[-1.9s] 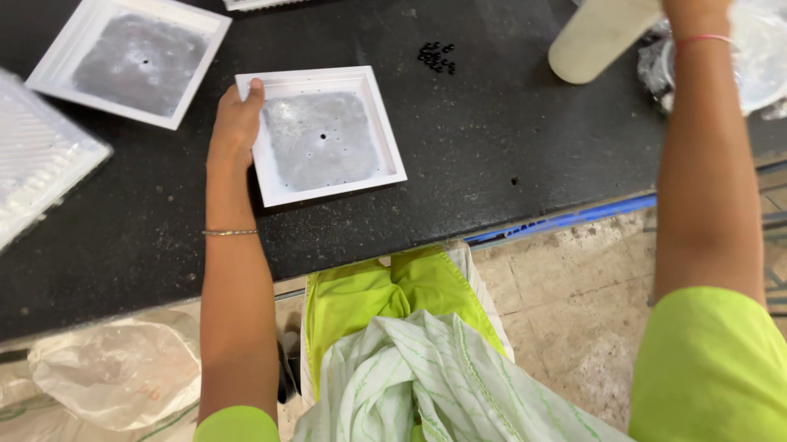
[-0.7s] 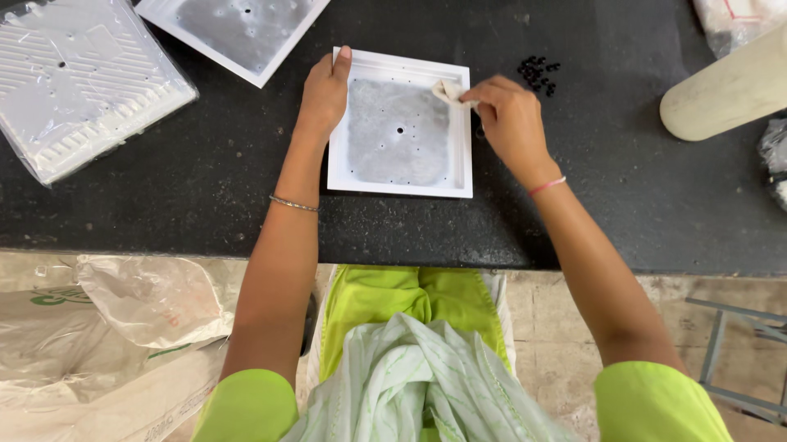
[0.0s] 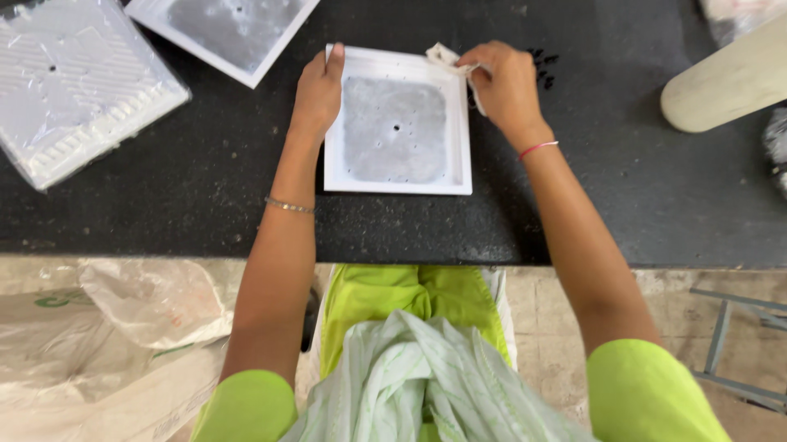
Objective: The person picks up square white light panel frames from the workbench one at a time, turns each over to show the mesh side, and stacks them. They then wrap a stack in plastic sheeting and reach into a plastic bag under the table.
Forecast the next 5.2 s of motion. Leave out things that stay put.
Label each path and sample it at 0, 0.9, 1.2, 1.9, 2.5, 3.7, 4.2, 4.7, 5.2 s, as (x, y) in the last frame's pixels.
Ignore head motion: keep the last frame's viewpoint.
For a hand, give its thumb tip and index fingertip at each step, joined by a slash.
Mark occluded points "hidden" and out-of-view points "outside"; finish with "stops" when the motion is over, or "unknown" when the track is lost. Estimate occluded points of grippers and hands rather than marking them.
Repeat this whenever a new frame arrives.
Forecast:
small white wiping cloth: (453, 64) (457, 57) (459, 74) (490, 140) (466, 60) (468, 59) (473, 111) (467, 96) (476, 225)
left hand: (340, 43)/(343, 60) (346, 37)/(345, 52) (348, 37)/(345, 54) (338, 49)/(341, 77) (341, 41)/(344, 62) (341, 43)/(343, 66) (339, 43)/(341, 70) stops
right hand: (476, 71)/(463, 63) (481, 68)/(469, 58) (485, 83)/(470, 74) (498, 140)/(491, 122) (483, 72)/(471, 60) (483, 70)/(472, 61) (485, 109)/(473, 98) (484, 111)/(469, 106) (491, 226)/(479, 216)

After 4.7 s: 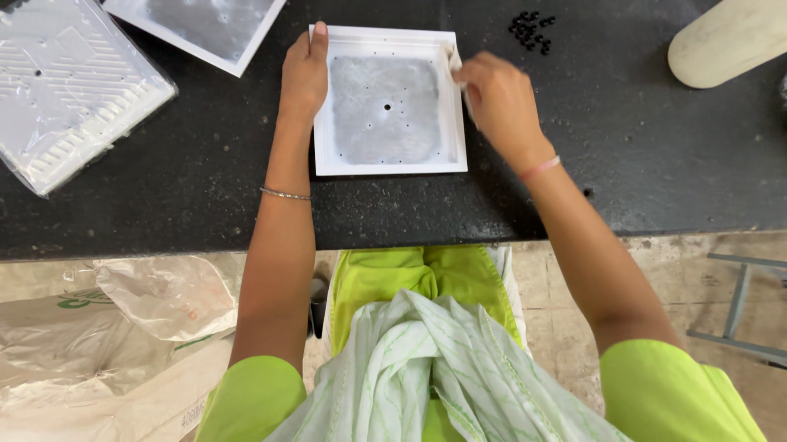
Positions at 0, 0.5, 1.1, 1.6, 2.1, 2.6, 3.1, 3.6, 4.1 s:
square white light panel frame: (387, 103) (386, 112) (382, 113) (380, 116) (387, 111) (391, 84) (387, 37) (394, 29) (392, 28)
small white wiping cloth: (455, 68) (474, 186) (606, 72) (607, 80) stops
translucent white plastic bottle: (738, 31) (738, 31) (738, 31) (743, 27) (668, 17) outside stops
left hand: (322, 21)/(324, 52) (315, 32)/(325, 57) (301, 27)/(323, 40) (304, 26)/(325, 48) (313, 24)/(327, 30) (302, 7)/(314, 4) outside outside outside
right hand: (473, 82)/(458, 78) (486, 200)/(473, 191) (631, 71)/(668, 38) (752, 11)/outside (672, 5)/outside outside (471, 47)/(455, 41) (477, 41)/(460, 36) (480, 39)/(462, 34)

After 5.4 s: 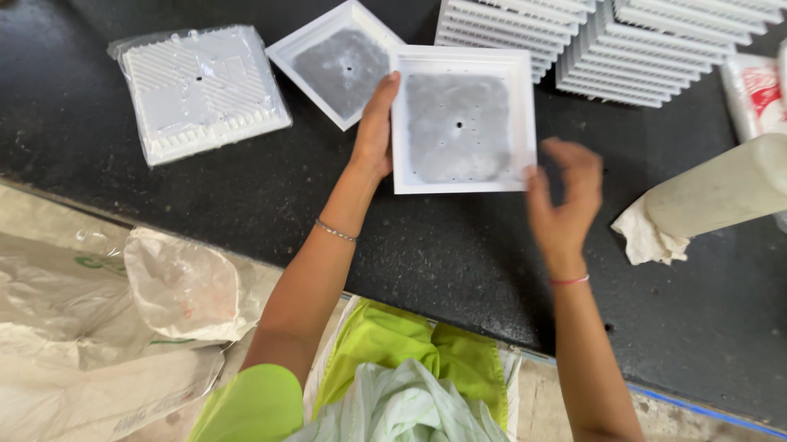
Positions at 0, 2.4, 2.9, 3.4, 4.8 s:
square white light panel frame: (339, 65) (339, 65) (339, 65) (342, 64) (457, 145)
left hand: (393, 76)/(414, 72) (263, 39)/(310, 25) (287, 44)/(332, 40) (369, 95)/(352, 70) (395, 84)/(417, 112)

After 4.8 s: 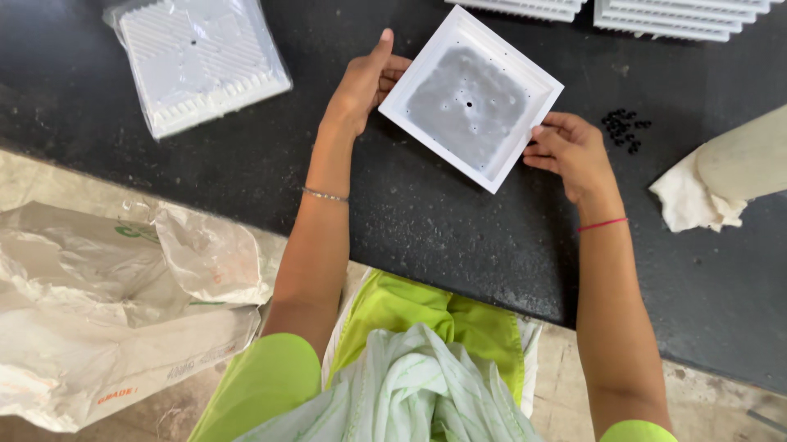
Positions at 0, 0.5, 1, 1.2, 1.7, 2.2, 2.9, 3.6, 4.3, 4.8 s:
square white light panel frame: (471, 101) (505, 73) (509, 73) (508, 78) (519, 78) (518, 77) (516, 80) (510, 96) (510, 89) (522, 85)
left hand: (385, 35)/(415, 66) (423, 59)/(430, 50) (426, 62)/(432, 54) (430, 63)/(436, 55) (438, 72)/(440, 63) (437, 75)/(438, 66) (436, 76)/(437, 67) (436, 82)/(441, 53) (430, 69)/(437, 57) (427, 59)/(422, 48)
right hand: (539, 129)/(537, 120) (574, 111)/(582, 81) (584, 117)/(591, 80) (587, 118)/(591, 82) (591, 118)/(599, 78) (587, 118)/(598, 80) (586, 118)/(597, 83) (584, 119)/(584, 95) (589, 123)/(593, 86) (618, 103)/(618, 97)

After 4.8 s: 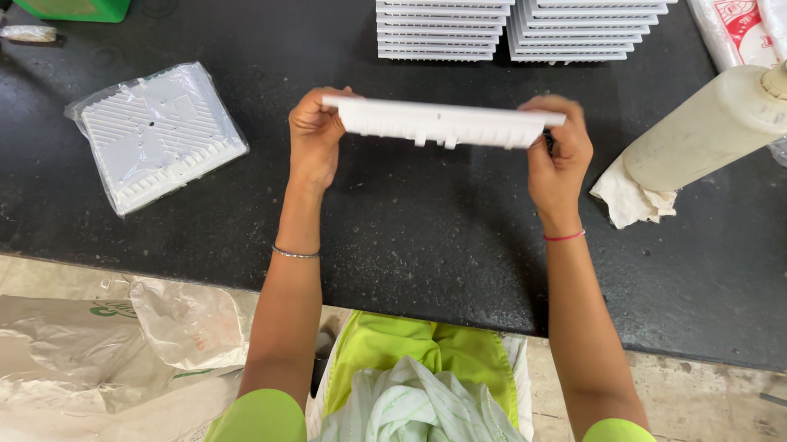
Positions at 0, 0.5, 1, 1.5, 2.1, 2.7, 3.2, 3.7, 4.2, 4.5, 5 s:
square white light panel frame: (443, 122) (439, 139) (434, 164) (430, 172) (428, 173) (431, 174) (431, 173) (430, 174) (429, 173) stops
small black rubber grommet: hidden hidden hidden hidden hidden hidden hidden hidden (564, 143) (445, 153) (421, 165)
left hand: (357, 111)/(350, 103) (375, 110)/(379, 118) (393, 139)/(381, 124) (390, 143)/(379, 133) (382, 134)/(376, 137) (384, 133)/(378, 139) (385, 133)/(379, 140) (386, 134)/(379, 140) (382, 136)/(374, 140) stops
right hand: (526, 125)/(524, 120) (506, 137)/(499, 137) (498, 160)/(496, 168) (597, 145)/(595, 141) (570, 160)/(571, 147) (573, 165)/(577, 156) (569, 163)/(575, 156) (570, 166)/(574, 150) (566, 149)/(573, 137) (454, 160)/(454, 146) (427, 173)/(421, 159)

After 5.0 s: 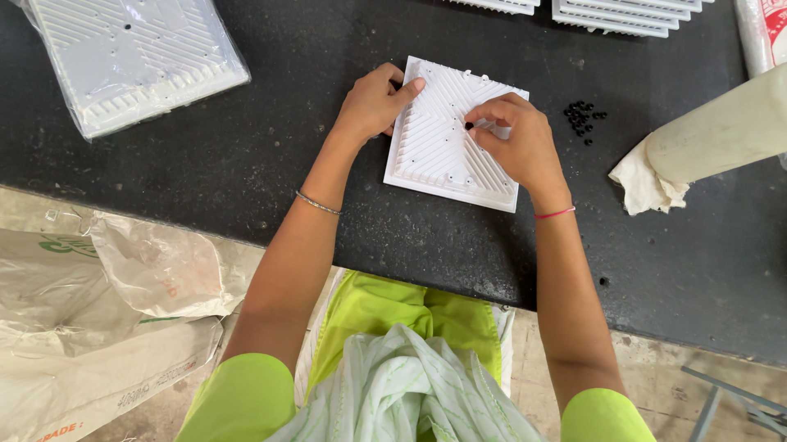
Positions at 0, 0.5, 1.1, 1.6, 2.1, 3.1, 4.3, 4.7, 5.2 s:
square white light panel frame: (460, 133) (460, 132) (459, 132) (457, 133) (461, 128) (468, 84) (409, 115) stops
small black rubber grommet: (469, 125) (469, 126) (468, 127) (469, 125) (470, 123) (456, 106) (407, 117) (411, 122) (411, 122)
left hand: (422, 84)/(403, 88) (423, 82)/(403, 88) (415, 81)/(398, 89) (416, 80)/(398, 88) (417, 90)/(416, 75) (408, 48)/(412, 14) (307, 3)/outside (302, 6)/(306, 2) (426, 89)/(420, 76)
right hand: (474, 135)/(471, 118) (478, 130)/(476, 112) (466, 128)/(475, 114) (462, 122)/(478, 118) (552, 106)/(550, 103) (548, 116)/(549, 87) (419, 185)/(415, 161) (537, 100)/(535, 93) (586, 120)/(586, 114)

